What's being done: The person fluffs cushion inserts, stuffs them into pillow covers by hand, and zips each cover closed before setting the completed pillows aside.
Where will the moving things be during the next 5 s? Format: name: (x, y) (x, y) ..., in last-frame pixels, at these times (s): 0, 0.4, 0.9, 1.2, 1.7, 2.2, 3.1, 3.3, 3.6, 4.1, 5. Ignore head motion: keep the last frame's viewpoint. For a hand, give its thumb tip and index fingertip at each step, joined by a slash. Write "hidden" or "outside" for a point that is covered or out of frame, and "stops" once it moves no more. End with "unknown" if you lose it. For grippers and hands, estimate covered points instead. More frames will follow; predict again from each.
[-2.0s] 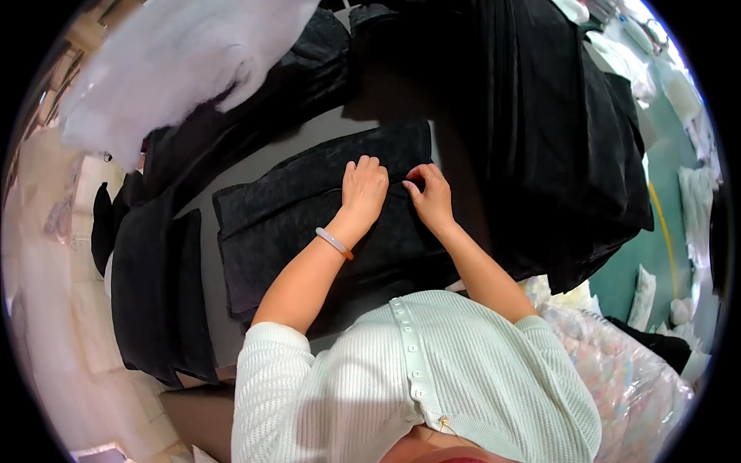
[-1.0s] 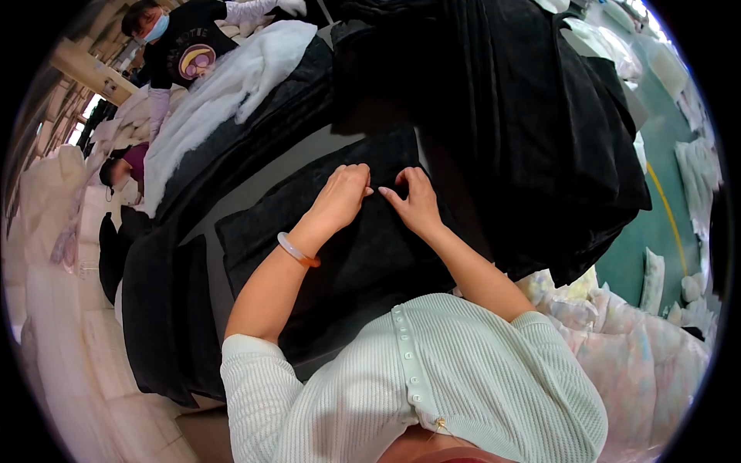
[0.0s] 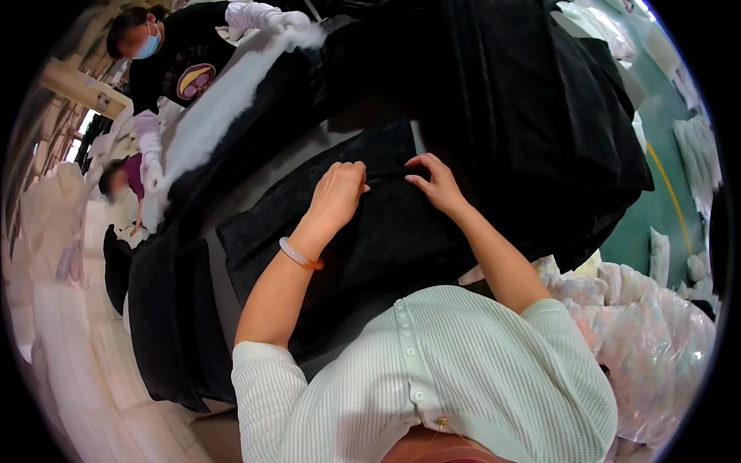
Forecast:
black stuffed pillow: (342, 226) (352, 225) (366, 220) (369, 218) (370, 217) (362, 221) (363, 219) (363, 215) (362, 216) (353, 215) (322, 236)
left hand: (364, 186)/(359, 182) (402, 174)/(406, 169) (392, 170)/(393, 166) (401, 166)/(400, 164) (399, 171)/(387, 157) (385, 164)/(384, 161) (392, 174)/(397, 172) (391, 174)/(394, 172) (390, 174)/(390, 160) (380, 172)/(381, 170) (317, 212)/(311, 193)
right hand: (406, 176)/(409, 163) (413, 171)/(411, 164) (413, 163)/(413, 160) (414, 161)/(414, 159) (414, 167)/(415, 162) (413, 172)/(414, 164) (411, 179)/(411, 170) (409, 177)/(413, 171) (397, 178)/(409, 171) (396, 177)/(411, 165) (409, 179)/(403, 171)

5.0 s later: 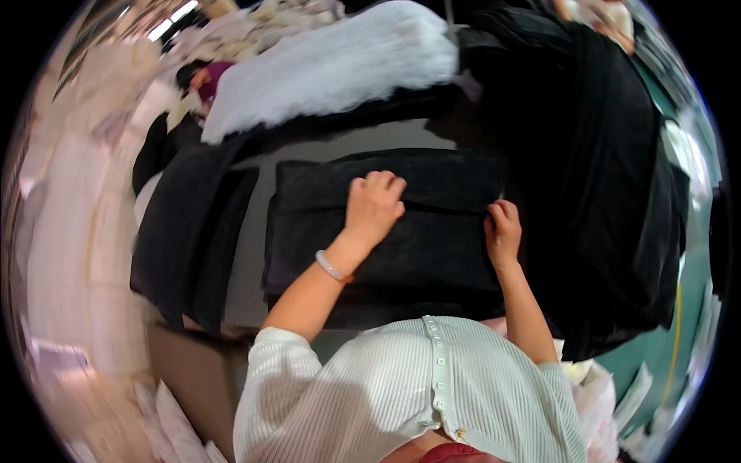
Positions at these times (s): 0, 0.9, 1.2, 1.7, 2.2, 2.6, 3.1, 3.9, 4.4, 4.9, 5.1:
black stuffed pillow: (388, 226) (331, 221) (346, 233) (347, 250) (358, 250) (310, 250) (307, 252) (341, 246) (351, 247) (342, 253) (342, 253)
left hand: (398, 203)/(402, 183) (221, 269)/(232, 244) (254, 269)/(263, 274) (237, 265)/(248, 272) (249, 245)/(251, 253) (249, 246)/(228, 228) (299, 262)/(287, 227) (301, 264)/(292, 232) (265, 263)/(257, 267) (116, 257)/(113, 254) (130, 246)/(134, 248)
right hand: (489, 217)/(489, 208) (531, 210)/(519, 190) (471, 231)/(476, 224) (494, 241)/(493, 243) (479, 199)/(486, 212) (376, 226)/(383, 180) (339, 255)/(329, 218) (364, 254)/(356, 219) (379, 308)/(371, 310) (302, 327)/(299, 325) (292, 336)/(294, 333)

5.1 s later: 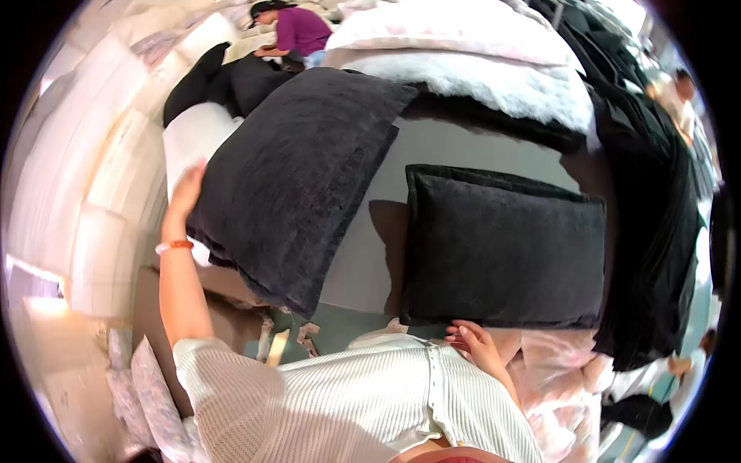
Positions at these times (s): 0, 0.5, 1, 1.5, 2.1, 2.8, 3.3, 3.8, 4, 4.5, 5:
black stuffed pillow: (505, 251) (506, 256) (515, 257) (534, 275) outside outside outside outside outside outside (637, 426)
pair of black pillows: (295, 179) (291, 175) (306, 172) (314, 184) (539, 350) outside (602, 462) (620, 445) (623, 439) (632, 424) (663, 406)
left hand: (202, 160)/(198, 167) (218, 182)/(225, 185) (353, 222)/(345, 212) (412, 281)/(403, 261) (524, 448)/(519, 374) outside (628, 460)/(628, 449) (649, 440)/(653, 427) (651, 432)/(654, 418) (651, 417)/(653, 403) (650, 401)/(651, 402)
right hand: (459, 330)/(449, 327) (478, 314)/(468, 315) (479, 302)/(470, 302) (526, 323)/(520, 313) outside outside outside outside outside outside (631, 446)/(631, 442)

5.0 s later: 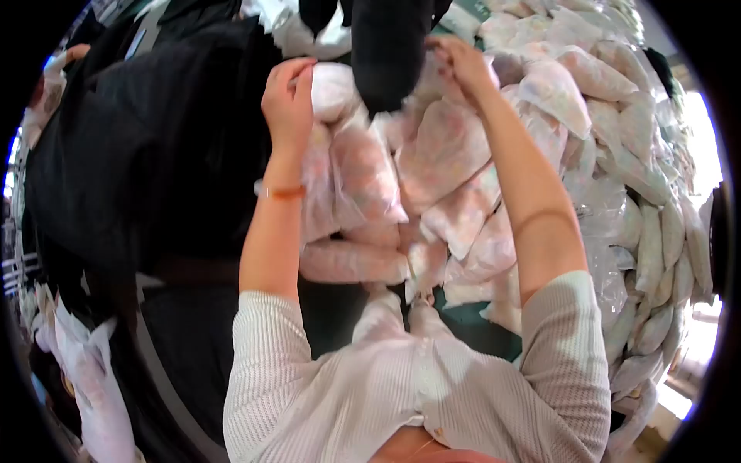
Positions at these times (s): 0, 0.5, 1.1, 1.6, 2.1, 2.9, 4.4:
white cushion insert with pastel filling: (353, 262) (353, 262) (345, 263) (393, 300) (381, 280) (248, 447) (243, 429)
left hand: (309, 74)/(312, 67) (347, 410)/(350, 410) (423, 443)/(423, 444) (382, 373)/(387, 370) (355, 399)/(366, 373) outside outside
right hand: (439, 45)/(428, 45) (445, 277)/(446, 273) (392, 272)/(410, 264) (403, 279)/(395, 277) (534, 312)/(519, 296) (272, 431)/(266, 424) (202, 416)/(191, 403)

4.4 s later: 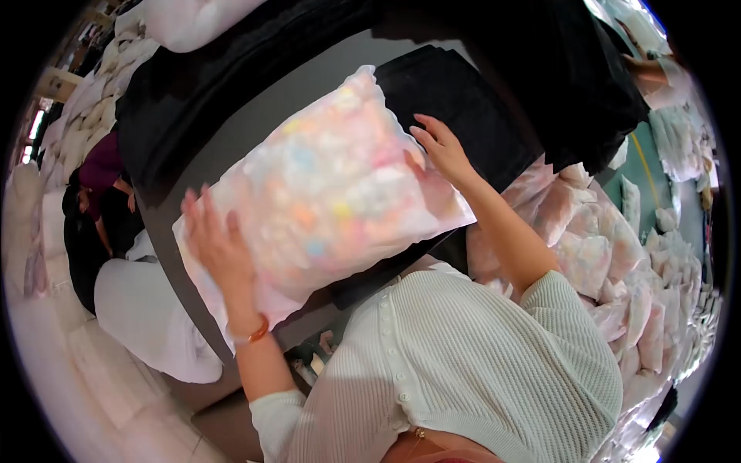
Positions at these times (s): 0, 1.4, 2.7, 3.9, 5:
white cushion insert with pastel filling: (324, 203) (289, 219) (263, 220) (255, 258) (294, 212)
left hand: (232, 209)/(207, 186) (240, 219)/(213, 211) (226, 323)/(226, 308) (242, 359)/(224, 347) (244, 271)/(221, 266)
right hand: (411, 137)/(415, 119) (398, 154)/(392, 130) (220, 295)/(224, 293) (262, 341)/(246, 344) (408, 176)/(415, 158)

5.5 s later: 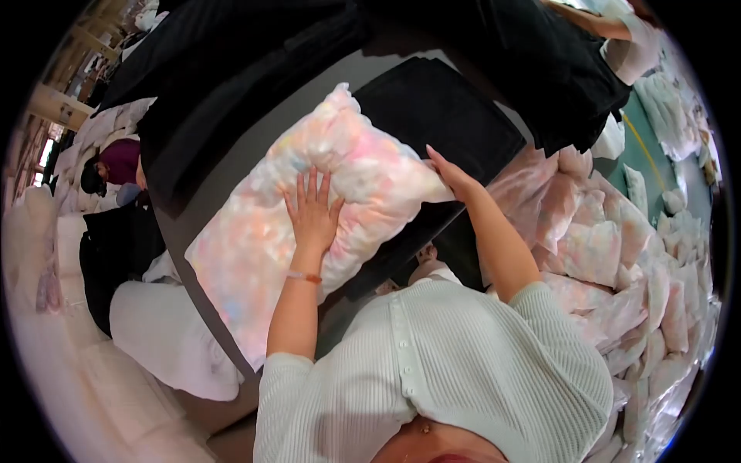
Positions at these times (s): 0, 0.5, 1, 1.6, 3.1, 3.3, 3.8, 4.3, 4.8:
white cushion insert with pastel filling: (310, 220) (302, 212) (283, 223) (287, 221) (416, 124) (501, 118) (474, 138) (393, 160) (392, 143)
empty black pillow cover: (440, 116) (440, 116) (440, 116) (440, 116) (440, 116) (440, 116) (366, 188) (329, 201) (355, 86)
left hand: (343, 205)/(328, 177) (271, 162)/(261, 141) (299, 174)/(278, 154) (261, 227)/(243, 211) (371, 184)/(363, 146) (328, 167)/(330, 163) (353, 159)/(352, 156) (304, 99)/(303, 95) (334, 98)/(338, 81)
right hand: (427, 147)/(408, 170) (364, 157)/(370, 128) (312, 192)/(297, 158) (326, 200)/(306, 174) (472, 93)/(467, 91) (551, 93)/(548, 89) (515, 99)/(514, 95) (371, 140)/(378, 125) (424, 77)/(457, 57)

